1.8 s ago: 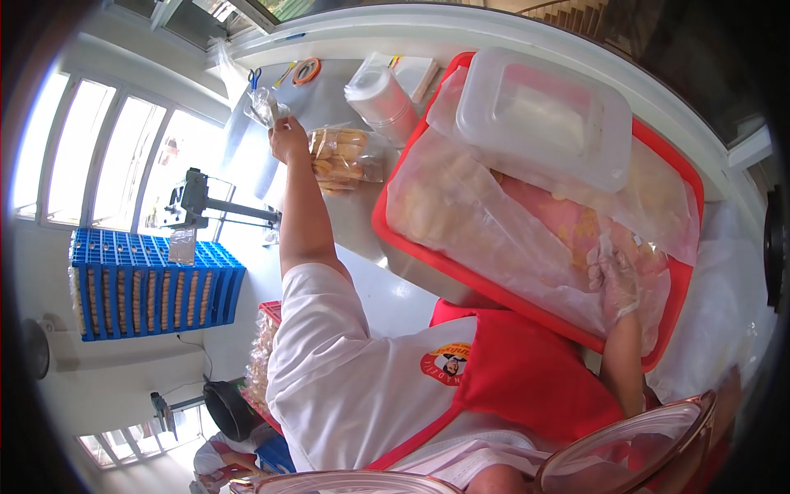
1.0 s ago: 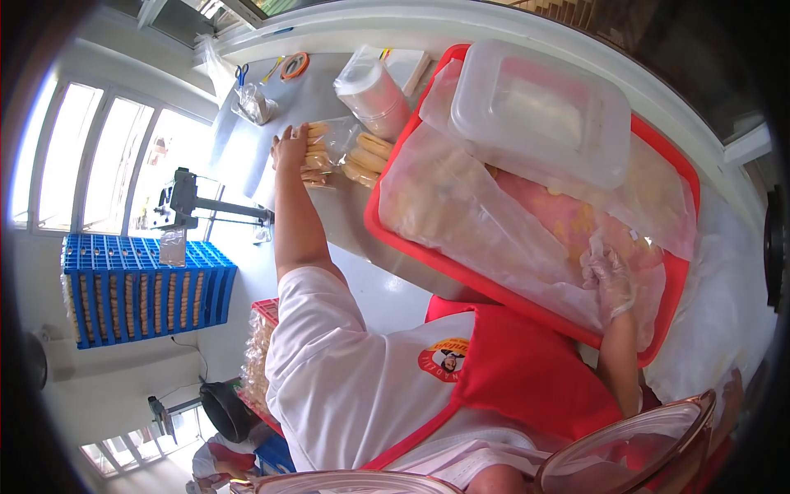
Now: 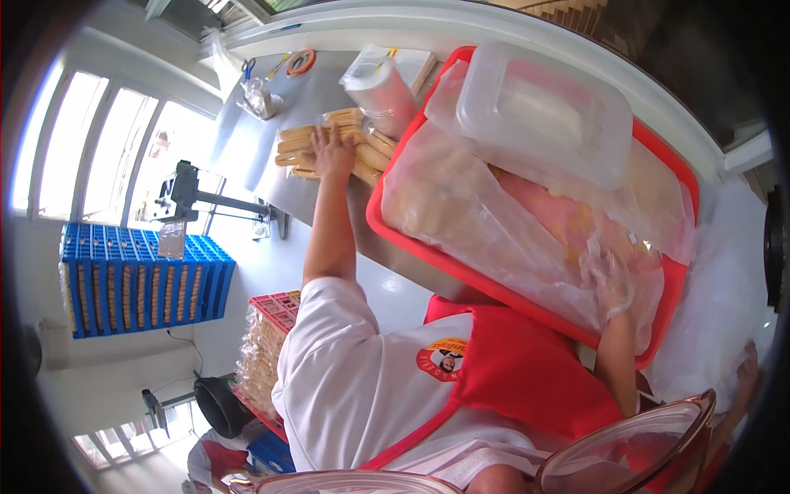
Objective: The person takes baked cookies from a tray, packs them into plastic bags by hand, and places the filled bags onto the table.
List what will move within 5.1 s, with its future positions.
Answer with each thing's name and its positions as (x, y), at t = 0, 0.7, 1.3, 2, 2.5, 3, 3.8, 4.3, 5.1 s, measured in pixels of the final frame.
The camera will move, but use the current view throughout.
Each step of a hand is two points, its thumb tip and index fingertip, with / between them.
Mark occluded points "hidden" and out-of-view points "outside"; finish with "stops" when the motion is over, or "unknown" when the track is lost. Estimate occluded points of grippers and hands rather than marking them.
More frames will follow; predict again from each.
clear plastic bag: hidden hidden (615, 250) (608, 252) (618, 261) (595, 257) (540, 203) (562, 223) (557, 217)
left hand: (348, 137)/(334, 124) (506, 204)/(521, 191) (579, 248)/(594, 244) (600, 226)/(605, 222) (592, 253)/(599, 236) (594, 248)/(587, 256) (520, 204)/(524, 204) (529, 242)/(538, 242) (526, 232)/(536, 232)
right hand: (592, 260)/(593, 247) (603, 264)/(607, 250) (587, 297)/(590, 295) (624, 247)/(625, 234) (612, 264)/(612, 257) (588, 269)/(598, 263) (602, 314)/(607, 307) (603, 294)/(617, 252) (628, 294)/(635, 279)

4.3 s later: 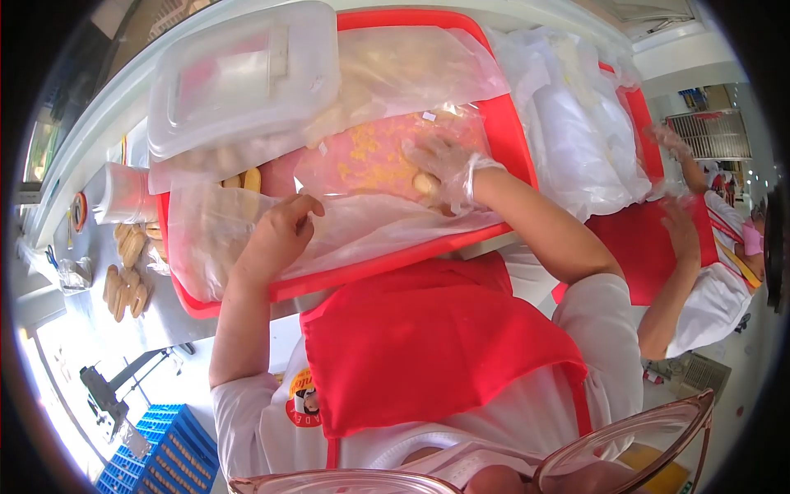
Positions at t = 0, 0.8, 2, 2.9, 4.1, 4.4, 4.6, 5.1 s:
clear plastic bag: (323, 175) (312, 175) (290, 176) (283, 181) (348, 167) (339, 172) (326, 174) (327, 174)
oblong cookie sandwich: hidden (388, 146) (388, 146) (376, 153) (373, 183) (325, 170) (320, 180) (312, 183)
left hand: (305, 221)/(314, 214) (295, 216)/(303, 207) (271, 206)/(271, 194) (265, 205)/(267, 192) (359, 193)/(366, 175) (363, 193)/(373, 170) (388, 199)/(398, 184) (413, 224)/(426, 207)
right hand: (433, 193)/(417, 145) (459, 173)/(459, 152) (458, 126)/(460, 118) (404, 167)/(401, 153) (382, 204)/(372, 176) (377, 211)/(350, 179) (368, 211)/(348, 164) (351, 207)/(338, 154)

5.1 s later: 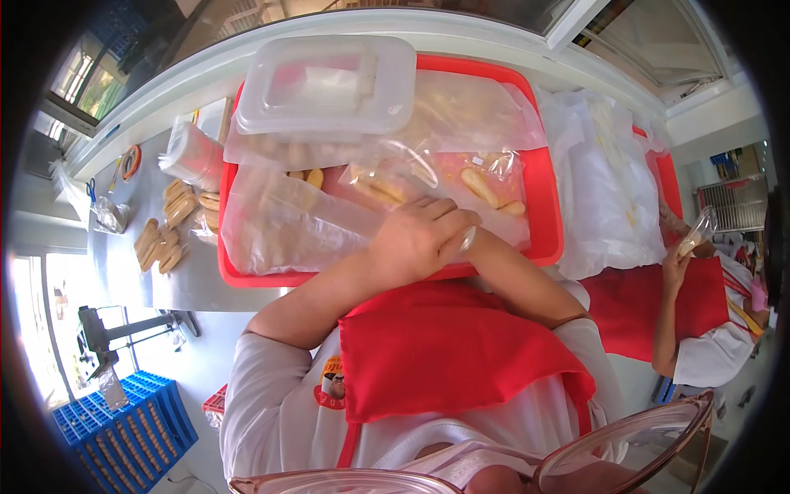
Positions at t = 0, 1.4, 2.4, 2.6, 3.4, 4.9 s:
clear plastic bag: (395, 179) (280, 179) (284, 177) (285, 178) (327, 178) (384, 196)
oblong cookie sandwich: (378, 186) (274, 182) (276, 187) (276, 188) (318, 185) (373, 221)
oblong cookie sandwich: (480, 188) (480, 188) (434, 166) (431, 159) (384, 179) (372, 181)
left hand: (458, 231)/(470, 217) (260, 185)/(275, 159) (272, 179)/(285, 163) (274, 179)/(286, 163) (323, 175)/(323, 158) (345, 231)/(368, 181)
right hand: (406, 212)/(404, 168) (465, 175)/(470, 160) (456, 154)/(461, 150) (450, 164)/(455, 155) (414, 210)/(421, 179) (413, 227)/(408, 167)

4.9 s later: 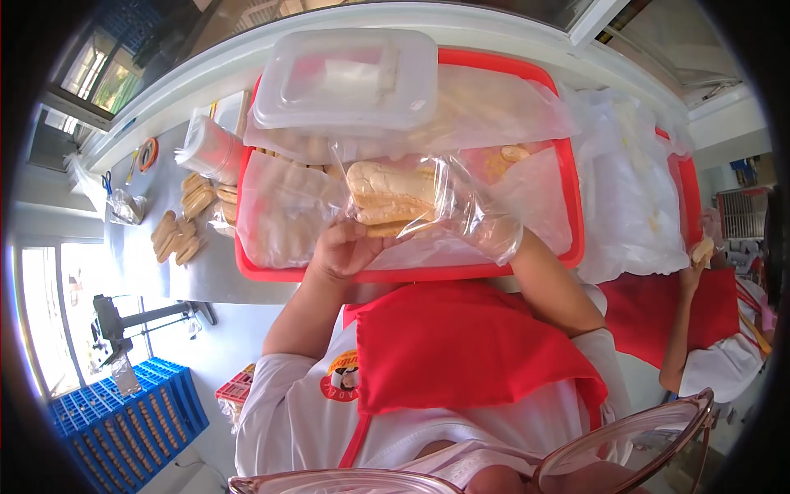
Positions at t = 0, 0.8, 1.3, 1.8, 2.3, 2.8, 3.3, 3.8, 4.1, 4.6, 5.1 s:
clear plastic bag: (405, 195) (427, 258) (437, 276) (439, 275) (444, 273) (445, 271) (443, 267) (441, 269) (437, 270) (434, 271) (439, 277)
oblong cookie sandwich: (393, 220) (419, 279) (432, 297) (437, 301) (434, 300) (444, 296) (440, 289) (435, 289) (432, 293) (422, 286) (434, 299)
oblong cookie sandwich: (393, 185) (415, 247) (427, 269) (429, 271) (433, 270) (444, 264) (436, 258) (431, 260) (427, 260) (426, 255) (434, 265)
left hand: (364, 231)/(388, 179) (370, 231)/(400, 234) (396, 278)/(412, 263) (407, 294)/(422, 269) (397, 260)/(421, 264) (380, 246)/(410, 242) (383, 236)/(413, 228) (393, 241)/(416, 230) (408, 264)/(419, 241) (389, 247)/(411, 237) (398, 256)/(418, 250)
right hand: (433, 227)/(430, 167) (449, 268)/(448, 232) (464, 299)/(455, 270) (466, 261)/(451, 259) (467, 290)/(465, 270) (489, 277)/(485, 251) (480, 269)/(470, 241) (463, 276)/(453, 258) (468, 284)/(461, 245) (458, 298)/(444, 278) (472, 278)/(466, 255)

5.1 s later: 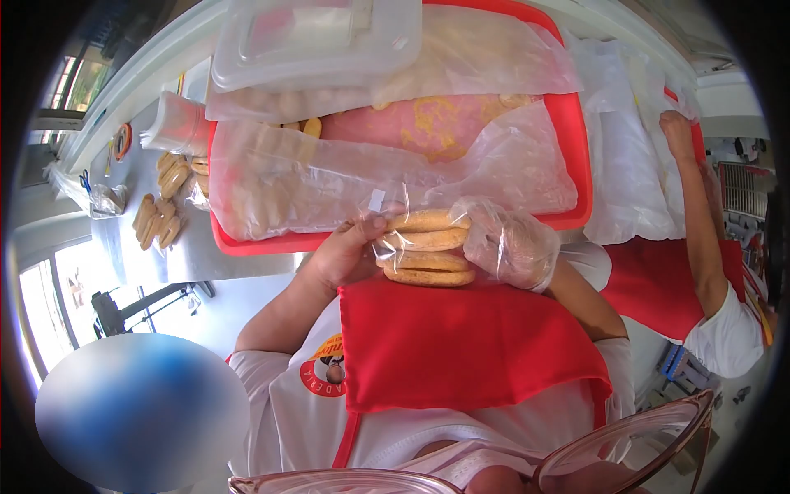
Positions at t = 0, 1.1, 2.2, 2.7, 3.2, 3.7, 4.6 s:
clear plastic bag: (432, 243) (420, 240) (401, 228) (400, 223) (396, 220) (398, 222) (400, 225)
oblong cookie sandwich: (427, 268) (413, 262) (402, 250) stops
oblong cookie sandwich: (425, 230) (413, 237) (399, 222) stops
left hand: (383, 221)/(407, 212) (397, 230)/(395, 211) (361, 210)/(377, 193) stops
right hand: (470, 244)/(463, 217) (467, 258)/(448, 237) (534, 173)/(529, 159) (506, 92)/(504, 75) (395, 92)/(395, 68) (400, 75)/(414, 44) (459, 128)/(438, 106)

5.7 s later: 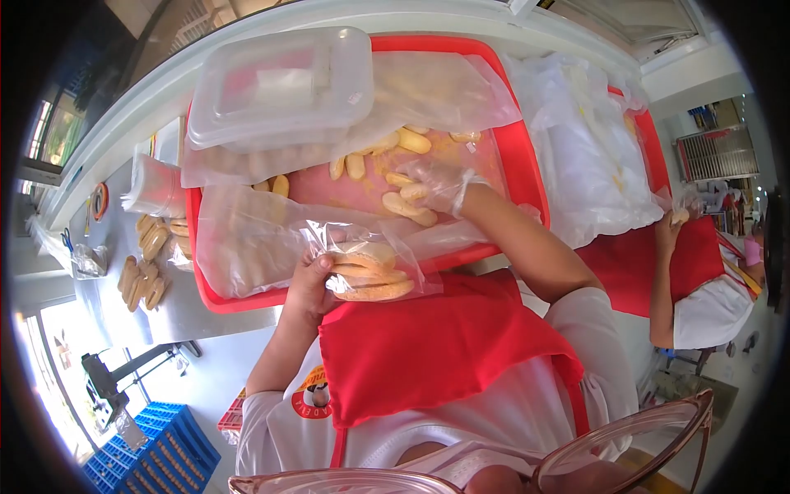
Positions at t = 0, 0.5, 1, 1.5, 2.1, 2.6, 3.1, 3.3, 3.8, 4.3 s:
clear plastic bag: (368, 266) (367, 265) (365, 263) (310, 238) (341, 246) (336, 231) (344, 238) stops
oblong cookie sandwich: (374, 289) (374, 289) (372, 286) (326, 251) (352, 262) (344, 247) (347, 255) (346, 261) (353, 260) (356, 266)
oblong cookie sandwich: (363, 262) (362, 262) (360, 258) (302, 235) (333, 242) (324, 226) (330, 234) (331, 245) stops
oblong cookie sandwich: (409, 186) (410, 164) (411, 170) (422, 157) (414, 206) (411, 205) (411, 207) (411, 215) (400, 218) (388, 217)
left hand: (328, 259)/(344, 237) (325, 259)/(342, 236) (324, 256)/(337, 234) (276, 247)/(280, 226) (312, 259)/(311, 231) (264, 238)/(292, 206) (268, 233)/(292, 207) (272, 236)/(293, 209) (265, 230)/(296, 202) (269, 231)/(299, 201)
right hand: (407, 188)/(396, 174) (409, 169)/(413, 155) (420, 180)/(418, 163) (435, 178)/(431, 148) (441, 223)/(432, 187) (437, 218)/(431, 185) (429, 226)/(423, 194) (432, 228)/(425, 201) (421, 236)/(409, 197) (407, 225)/(404, 197)

